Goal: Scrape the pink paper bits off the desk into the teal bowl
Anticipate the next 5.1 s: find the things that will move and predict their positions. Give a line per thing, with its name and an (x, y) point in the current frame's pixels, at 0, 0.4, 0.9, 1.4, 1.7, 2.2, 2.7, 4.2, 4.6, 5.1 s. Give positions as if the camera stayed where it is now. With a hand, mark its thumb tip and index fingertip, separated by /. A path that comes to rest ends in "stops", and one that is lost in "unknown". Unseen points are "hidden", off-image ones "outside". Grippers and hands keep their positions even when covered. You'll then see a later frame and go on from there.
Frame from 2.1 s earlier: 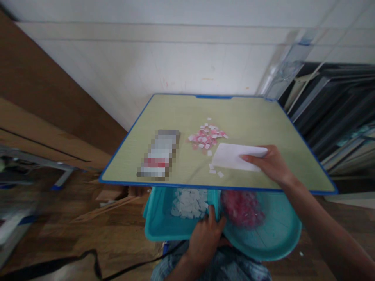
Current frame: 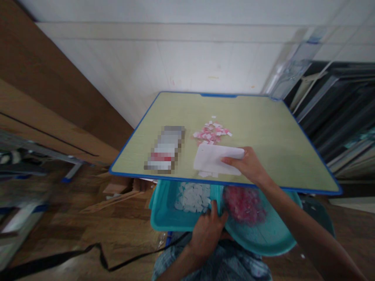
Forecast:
white plastic scraper card: (219, 159) (212, 165) (210, 170) (208, 172) (207, 172) (238, 132) (235, 128) (245, 139) (248, 161) (244, 166)
pile of pink and white paper bits: (212, 133) (212, 133) (212, 133) (212, 133) (212, 133) (208, 134) (209, 137) (213, 141) (215, 144) (215, 144)
right hand: (222, 161)/(225, 163) (215, 167)/(221, 170) (212, 172)/(214, 176) (211, 174)/(210, 175) (213, 170)/(213, 173) (237, 134)/(241, 137) (238, 129)/(239, 132) (249, 141)/(242, 139) (257, 162)/(244, 159) (253, 168)/(241, 166)

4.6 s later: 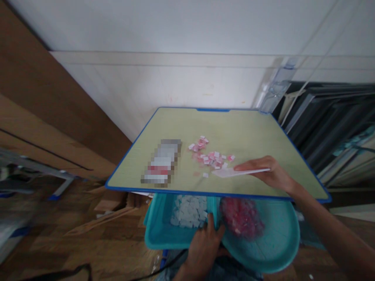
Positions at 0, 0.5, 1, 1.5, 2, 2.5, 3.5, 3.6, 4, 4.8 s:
white plastic scraper card: (240, 172) (237, 177) (225, 190) (222, 179) (223, 181) (221, 181) (242, 170) (235, 168) (199, 160) (207, 161)
right hand: (248, 173)/(237, 170) (245, 179)/(234, 177) (233, 189)/(222, 189) (225, 182)/(224, 184) (226, 184)/(223, 185) (224, 183)/(220, 183) (243, 172)/(239, 173) (237, 170)/(233, 171) (200, 162)/(206, 168) (210, 160)/(214, 164)

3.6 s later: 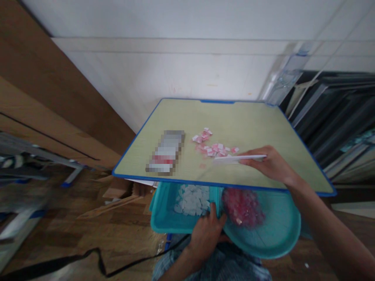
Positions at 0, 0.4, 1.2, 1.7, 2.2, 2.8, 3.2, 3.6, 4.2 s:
white plastic scraper card: (239, 159) (203, 151) (211, 152) (240, 161) (220, 150) (215, 157) (235, 166) (256, 170) (277, 178)
right hand: (241, 161)/(237, 162) (204, 152)/(210, 159) (213, 151)/(218, 155) (242, 161)/(243, 163) (223, 152)/(227, 156) (219, 159)/(216, 159) (241, 165)/(233, 166) (264, 168)/(255, 170) (290, 177)/(276, 178)

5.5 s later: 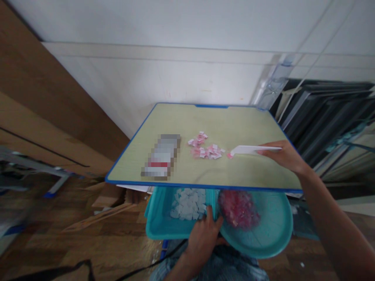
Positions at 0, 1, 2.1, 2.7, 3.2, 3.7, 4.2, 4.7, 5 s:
white plastic scraper card: (255, 149) (260, 151) (257, 153) (256, 158) (255, 158) (251, 158) (250, 161) (249, 164) (251, 165)
right hand: (258, 152)/(255, 151) (262, 156)/(258, 156) (259, 158)/(255, 158) (260, 162)/(257, 162) (257, 164)/(254, 163) (253, 161)/(251, 163) (253, 164)/(253, 166) (251, 167)/(248, 167) (252, 168)/(248, 168)

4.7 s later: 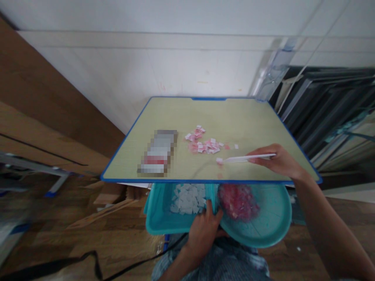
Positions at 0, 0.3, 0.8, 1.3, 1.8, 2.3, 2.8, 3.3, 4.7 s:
white plastic scraper card: (248, 158) (251, 159) (250, 158) (253, 157) (237, 167) (259, 162) (248, 160) (236, 157) (268, 184)
right hand: (251, 160)/(247, 160) (251, 162)/(247, 162) (252, 161)/(249, 161) (254, 161)/(251, 161) (241, 165)/(240, 162) (265, 160)/(264, 158) unknown

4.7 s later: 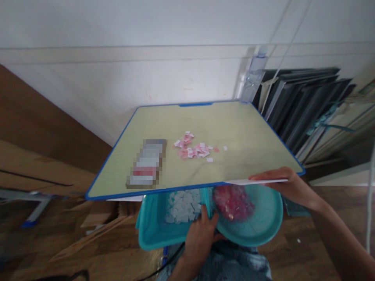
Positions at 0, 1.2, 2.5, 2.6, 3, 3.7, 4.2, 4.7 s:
white plastic scraper card: (255, 182) (237, 143) (237, 147) (241, 152) (242, 150) (253, 174) (256, 181) (261, 185)
right hand: (261, 186)/(251, 183) (239, 144)/(246, 152) (241, 149)/(237, 148) (246, 155)/(240, 153) (247, 153)/(243, 152) (259, 175)/(250, 175) (263, 184)/(253, 180) (269, 187)/(257, 184)

